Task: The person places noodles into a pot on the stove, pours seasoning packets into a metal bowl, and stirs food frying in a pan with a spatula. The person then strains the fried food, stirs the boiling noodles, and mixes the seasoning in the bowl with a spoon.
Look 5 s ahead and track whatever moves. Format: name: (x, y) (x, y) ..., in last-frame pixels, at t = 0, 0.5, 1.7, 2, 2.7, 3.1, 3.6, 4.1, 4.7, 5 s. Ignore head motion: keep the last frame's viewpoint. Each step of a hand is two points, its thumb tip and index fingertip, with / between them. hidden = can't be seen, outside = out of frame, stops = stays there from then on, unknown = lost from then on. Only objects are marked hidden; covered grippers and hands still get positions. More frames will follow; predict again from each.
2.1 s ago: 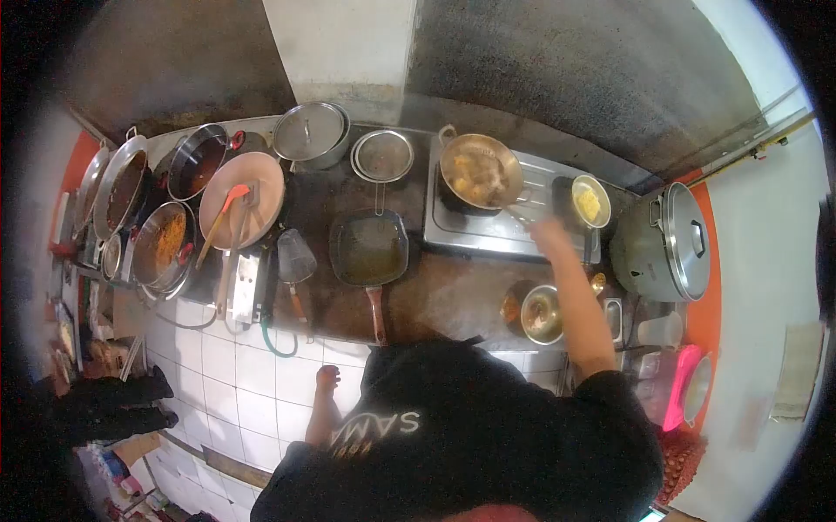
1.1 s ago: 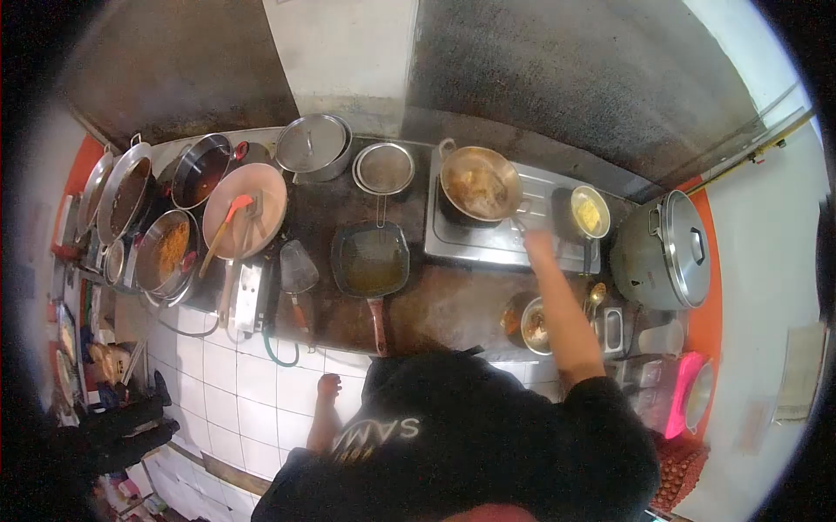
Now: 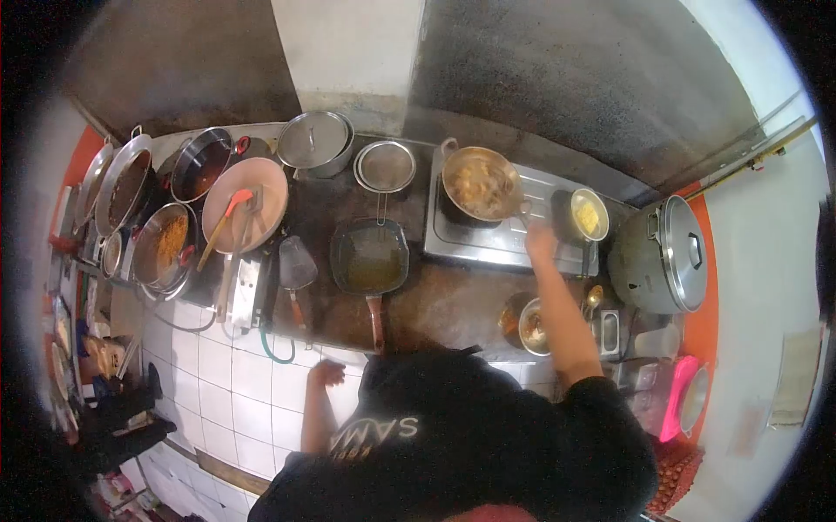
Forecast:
slotted metal spatula: (513, 209) (505, 217) (494, 206) (516, 182) (498, 212) (521, 210) (499, 219) (499, 212) (510, 203) (494, 203)
left hand: (341, 365)/(343, 370) (602, 493)/(611, 482) (626, 512)/(699, 499) (601, 447)/(614, 439) (344, 393)/(345, 390) (342, 367)/(345, 366) stops
right hand: (531, 226)/(530, 228) (523, 231)/(519, 235) (532, 232)/(525, 236) (536, 220)/(536, 220) (517, 235)/(513, 238) (539, 235)/(537, 236) (519, 239)/(515, 243) (515, 230)/(511, 236) (525, 227)/(522, 230) (512, 225)/(509, 225)

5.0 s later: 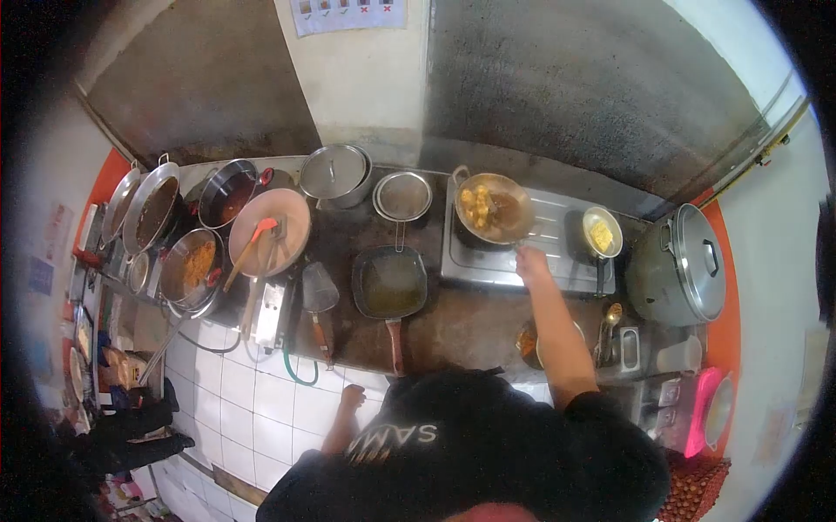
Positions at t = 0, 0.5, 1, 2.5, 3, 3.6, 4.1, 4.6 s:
slotted metal spatula: (504, 226) (516, 217) (514, 226) (508, 240) (518, 230) (518, 236) (505, 232) (526, 228)
right hand: (522, 246)/(519, 246) (538, 244)/(535, 245) (535, 243)/(533, 247) (528, 254)/(528, 257) (535, 250)/(531, 255) (535, 250)/(534, 250) (530, 249)/(527, 252) (539, 246)/(539, 250)

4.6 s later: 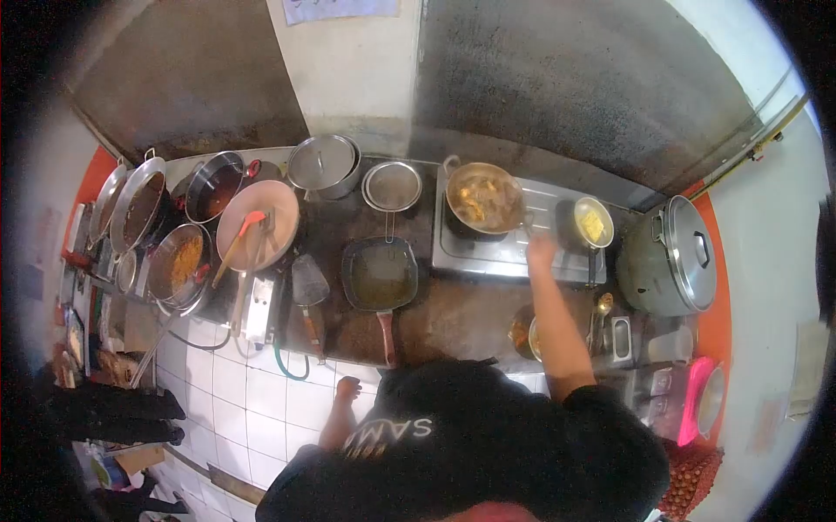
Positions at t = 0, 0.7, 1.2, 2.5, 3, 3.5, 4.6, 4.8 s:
slotted metal spatula: (519, 218) (499, 220) (521, 208) (521, 216) (501, 227) (525, 214) (502, 225) (518, 220)
right hand: (532, 235)/(531, 240) (513, 236)/(509, 241) (541, 233)/(541, 236) (531, 233)/(532, 233) (519, 241)/(515, 242) (537, 232)/(536, 235) (527, 249)/(521, 250) (532, 239)/(527, 241)

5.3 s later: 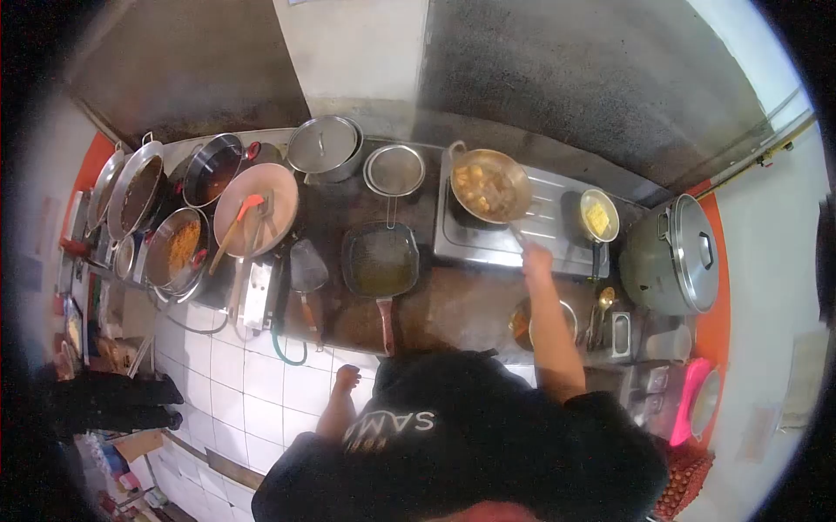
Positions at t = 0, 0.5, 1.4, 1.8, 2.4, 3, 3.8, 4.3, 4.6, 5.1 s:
slotted metal spatula: (508, 221) (505, 221) (501, 222) (500, 226) (512, 215) (522, 214) (513, 219) (526, 207) (515, 219) (512, 221)
right hand: (527, 242)/(523, 243) (526, 238)/(519, 239) (519, 240)/(514, 240) (526, 246)/(520, 247) (526, 227)/(522, 227) (537, 230)/(535, 231) (538, 246)/(532, 245) (542, 223)/(543, 218) (535, 237)/(531, 240) (535, 241)/(531, 244)

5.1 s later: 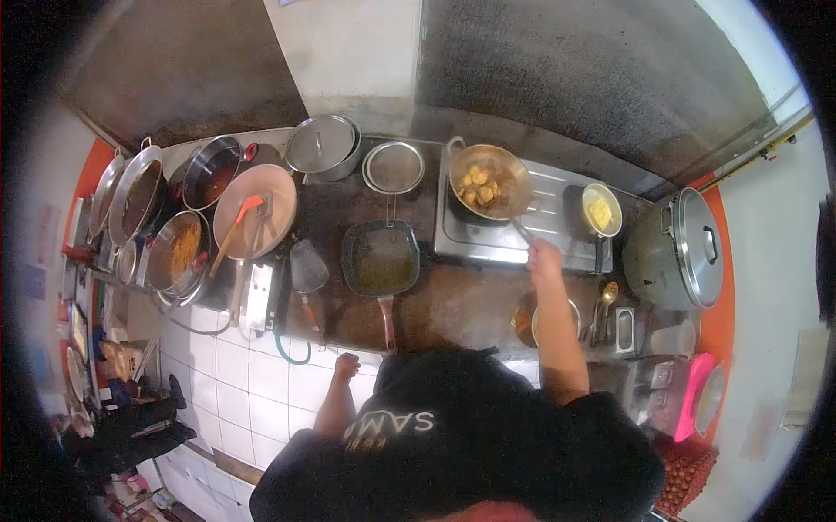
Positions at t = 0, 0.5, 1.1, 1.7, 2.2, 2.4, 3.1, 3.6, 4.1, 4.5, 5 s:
slotted metal spatula: (512, 218) (525, 204) (503, 223) (524, 203) (510, 217) (507, 219) (515, 202) (527, 198) (517, 216) (504, 208) (526, 212)
right hand: (535, 238)/(532, 241) (538, 221)/(539, 218) (525, 240)/(518, 242) (538, 223)/(536, 222) (528, 233)/(523, 236) (530, 235)/(524, 237) (531, 220)/(531, 219) (541, 217)/(540, 217) (537, 236)/(535, 237) (531, 234)/(524, 234) (542, 229)/(540, 231)

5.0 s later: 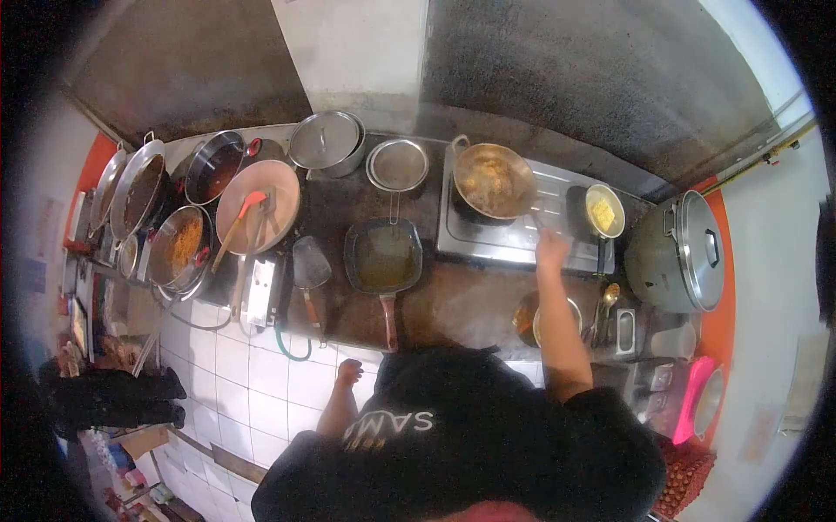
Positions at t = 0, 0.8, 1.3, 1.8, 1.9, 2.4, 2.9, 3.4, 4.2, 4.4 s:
slotted metal spatula: (530, 211) (518, 205) (520, 215) (515, 214) (517, 204) (526, 213) (531, 211) (524, 207) (411, 191) (412, 208)
left hand: (359, 362)/(359, 361) (355, 359)/(359, 360) (356, 360)/(358, 361) (359, 361)/(359, 361) (358, 363)/(359, 362) (354, 357)/(359, 360) (355, 358)/(359, 359) (356, 362)/(359, 362) (343, 399)/(341, 395) unknown
right hand: (546, 229)/(544, 230) (540, 231)/(533, 232) (536, 235)/(533, 236) (533, 230)/(525, 232) (536, 227)/(531, 228) (540, 235)/(538, 236) (547, 239)/(546, 236) (545, 240)/(537, 238) (417, 202)/(413, 205) (415, 234)/(411, 237)

